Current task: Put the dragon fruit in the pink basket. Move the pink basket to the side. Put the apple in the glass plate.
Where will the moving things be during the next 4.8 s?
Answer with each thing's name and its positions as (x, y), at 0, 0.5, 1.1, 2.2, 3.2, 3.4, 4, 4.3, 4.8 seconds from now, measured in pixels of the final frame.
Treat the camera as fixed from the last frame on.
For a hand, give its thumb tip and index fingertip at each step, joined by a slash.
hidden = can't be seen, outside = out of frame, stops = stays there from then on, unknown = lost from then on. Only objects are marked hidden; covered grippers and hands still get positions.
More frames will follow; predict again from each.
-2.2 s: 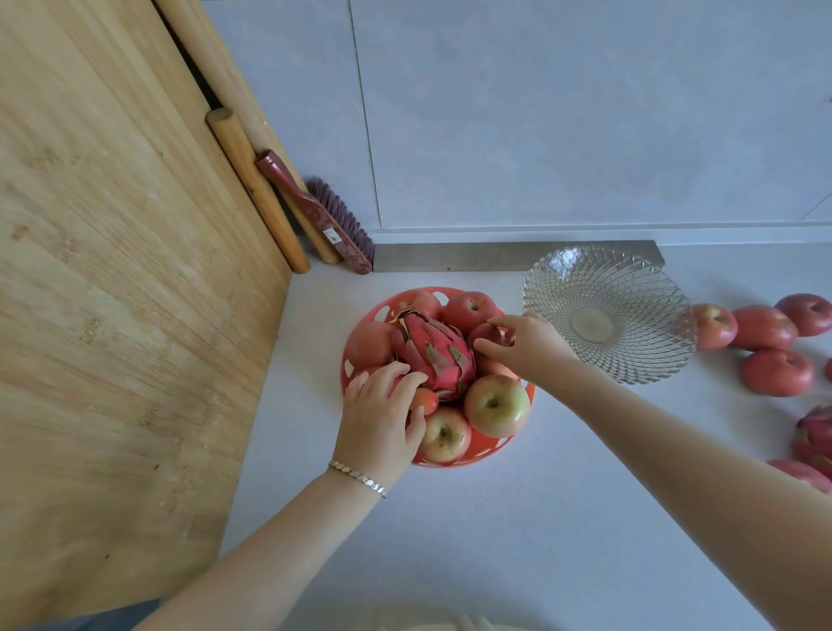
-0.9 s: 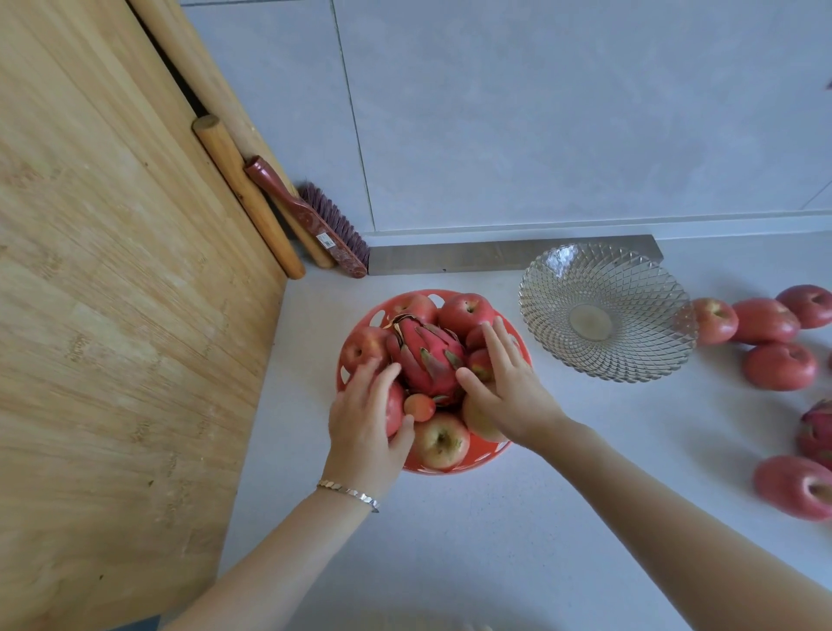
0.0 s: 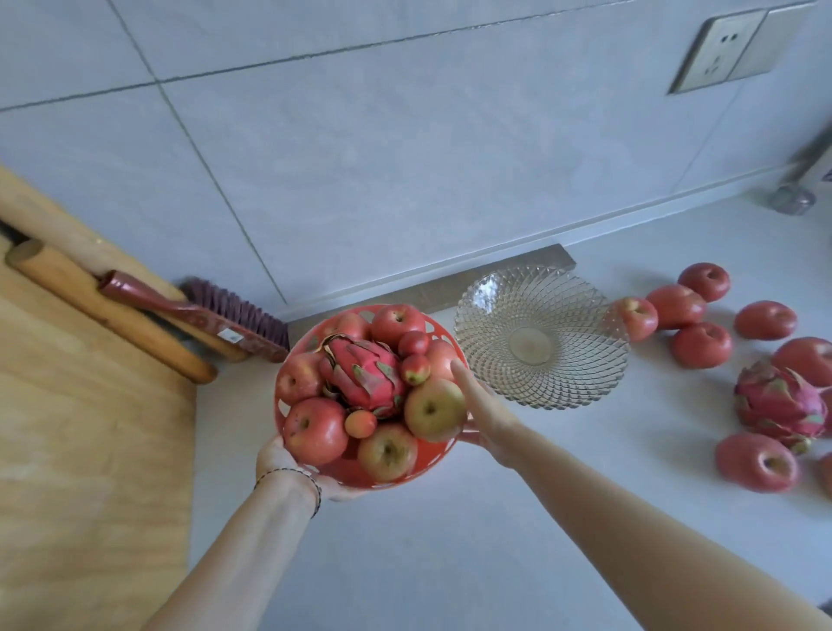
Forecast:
pink fruit basket: (372, 397) (368, 364) stops
glass plate: (539, 337) (539, 337) (543, 337) (627, 450) (616, 453) stops
red apple: (755, 462) (755, 462) (755, 462) (633, 435) (607, 445) stops
red-yellow apple: (633, 317) (633, 317) (633, 317) (633, 317) (633, 317) (641, 313) (628, 321) (573, 431) (572, 461)
red apple: (701, 345) (701, 345) (701, 345) (701, 345) (701, 345) (701, 337) (728, 336) (692, 395) (693, 403)
left hand: (307, 422)/(340, 424) (388, 452)/(400, 453) (540, 389)/(525, 381) (571, 519)/(573, 499) (633, 355)/(601, 312) (658, 330)/(639, 287) (666, 339)/(632, 285) (604, 458)/(578, 387) (577, 486)/(576, 418)
right hand: (450, 354)/(447, 373) (494, 399)/(485, 401) (715, 387)/(705, 381) (643, 470)/(617, 401) (688, 336)/(705, 310) (681, 350)/(705, 315) (710, 360)/(712, 315) (702, 427)/(650, 365) (653, 481)/(596, 399)

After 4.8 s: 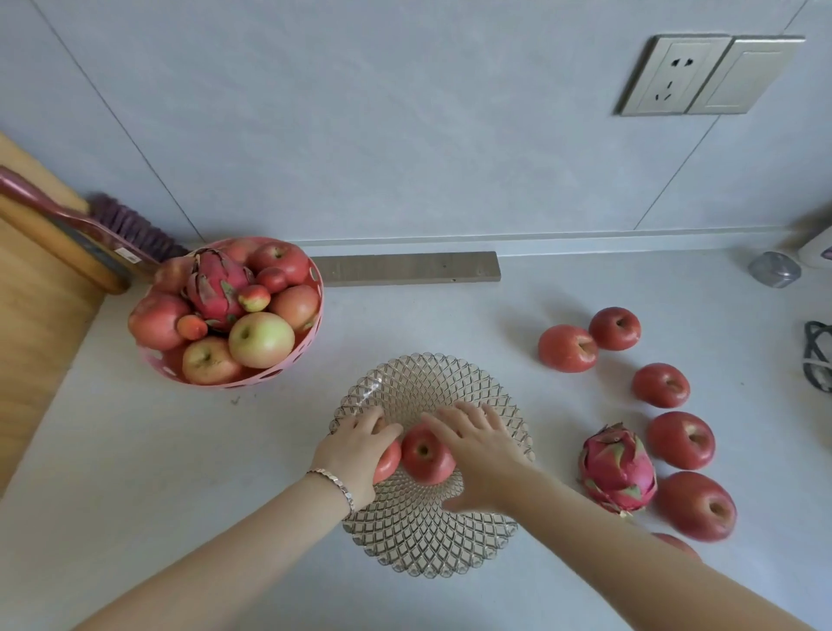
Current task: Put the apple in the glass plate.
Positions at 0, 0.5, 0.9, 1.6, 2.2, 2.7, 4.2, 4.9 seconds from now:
red apple: (496, 438) (495, 445) (492, 448) (486, 454) stops
red apple: (567, 349) (567, 349) (567, 349) (555, 352) (398, 390) (417, 392) (406, 399) (406, 400)
dark red apple: (615, 328) (615, 328) (615, 328) (615, 328) (615, 328) (615, 328) (453, 394) (458, 400)
left hand: (368, 481)/(400, 420) (391, 472)/(390, 413) (404, 481)/(404, 411) (414, 448)/(411, 397) (407, 459)/(376, 386) (428, 416)/(428, 368) (407, 392)/(404, 362) (406, 403)/(400, 361)
right hand: (438, 500)/(420, 407) (414, 488)/(417, 412) (418, 466)/(428, 391) (559, 372)/(554, 325) (385, 419)/(395, 359) (472, 354)/(474, 316) (446, 418)/(439, 361) (414, 529)/(427, 446)

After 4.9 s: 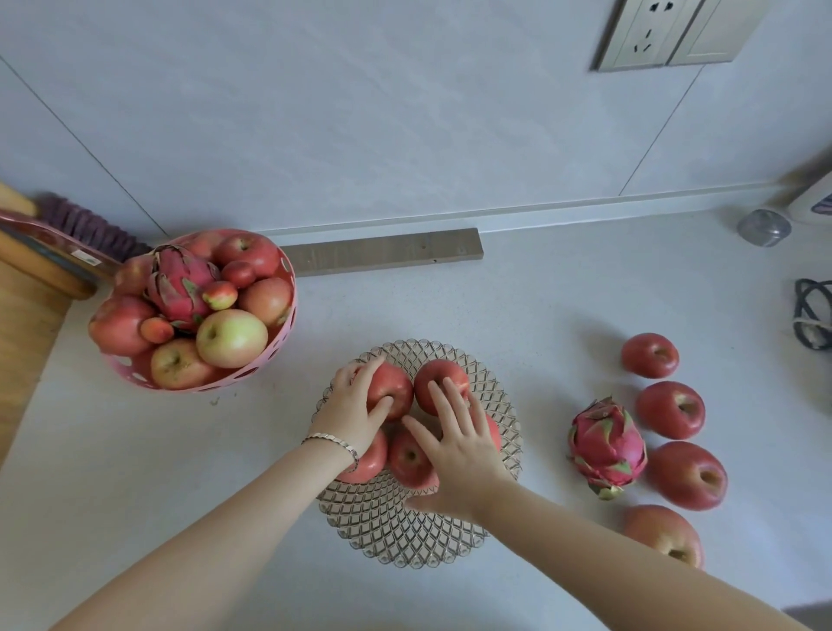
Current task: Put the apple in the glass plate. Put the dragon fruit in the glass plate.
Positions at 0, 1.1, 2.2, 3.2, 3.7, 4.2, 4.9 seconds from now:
red apple: (387, 390) (400, 403) stops
large yellowish apple: (663, 537) (678, 551) (485, 553) (400, 529) (391, 522) (387, 511) (391, 509)
large red apple: (686, 475) (686, 475) (684, 469) (453, 503) (448, 508) (441, 507) (454, 515)
left hand: (388, 393)/(380, 350) (485, 451)/(489, 432) (489, 547)/(466, 456) (422, 561)/(390, 490) (412, 566)/(389, 484) (408, 534)/(384, 460) (411, 498)/(380, 453)
right hand: (402, 520)/(413, 435) (598, 508)/(617, 462) (655, 486)/(701, 457) (451, 533)/(448, 450) (432, 542)/(446, 458) (414, 544)/(451, 452) (550, 442)/(575, 417)

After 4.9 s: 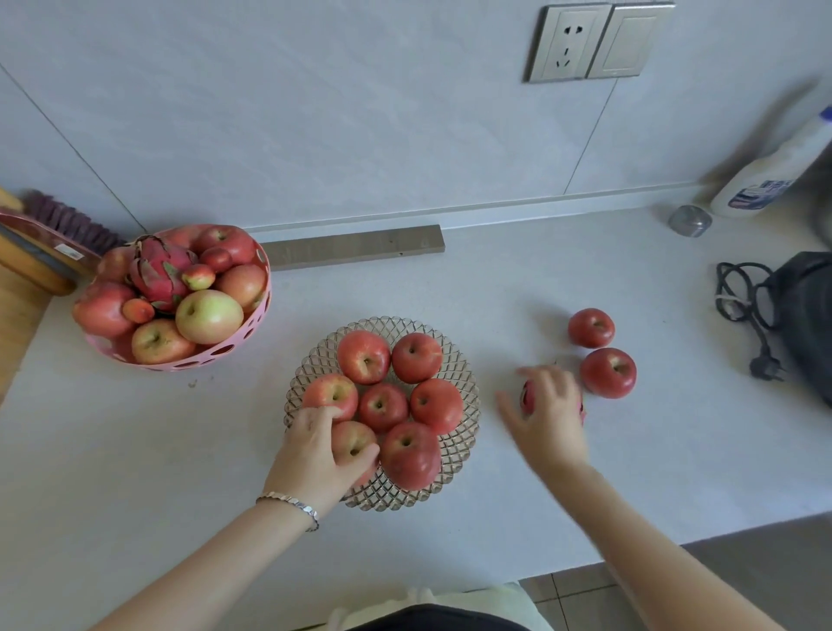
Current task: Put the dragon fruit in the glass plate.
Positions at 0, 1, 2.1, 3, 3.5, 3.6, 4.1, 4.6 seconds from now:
dragon fruit: (551, 402) (394, 375) (419, 392) (401, 374) (416, 378) stops
red apple: (608, 372) (608, 372) (443, 347) (354, 372) (353, 372) (356, 369) (368, 342) (361, 351)
small red apple: (590, 328) (590, 328) (590, 328) (590, 328) (590, 328) (590, 328) (573, 332) (400, 342)
left hand: (373, 448)/(346, 412) (359, 436)/(344, 395) (461, 421)/(453, 320) (369, 406)/(356, 335) (370, 405)/(350, 332) (373, 396)/(358, 326) (373, 328)/(379, 305) (428, 386)/(413, 305)
right hand: (495, 392)/(517, 373) (371, 407)/(395, 346) (416, 379)/(435, 309) (382, 413)/(394, 348) (427, 354)/(445, 321) (480, 334)/(498, 303) (560, 346)/(566, 321) (376, 372)/(383, 300)

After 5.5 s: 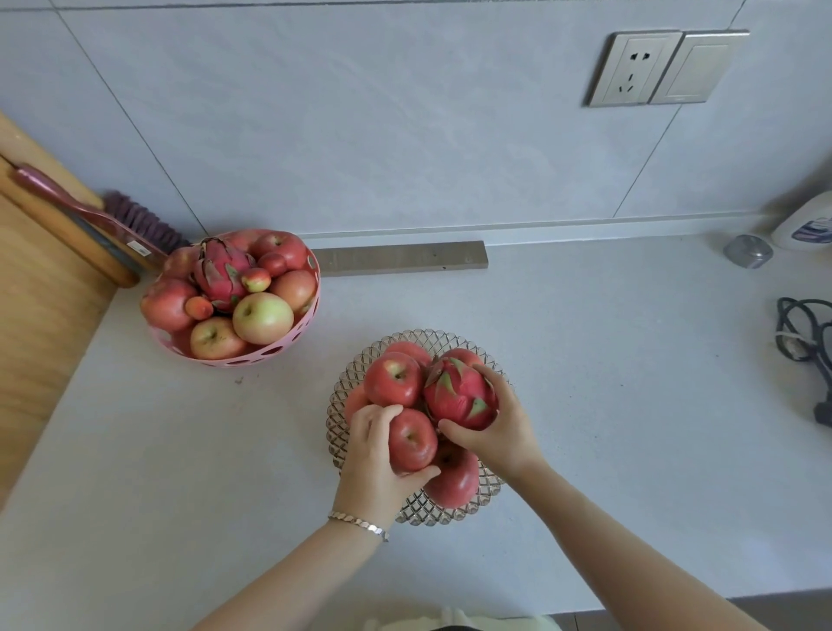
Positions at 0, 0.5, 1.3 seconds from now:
left hand: (438, 473)/(404, 407) (446, 479)/(406, 410) (362, 406)/(354, 445)
right hand: (436, 429)/(465, 364) (443, 429)/(473, 360) (498, 402)/(488, 431)

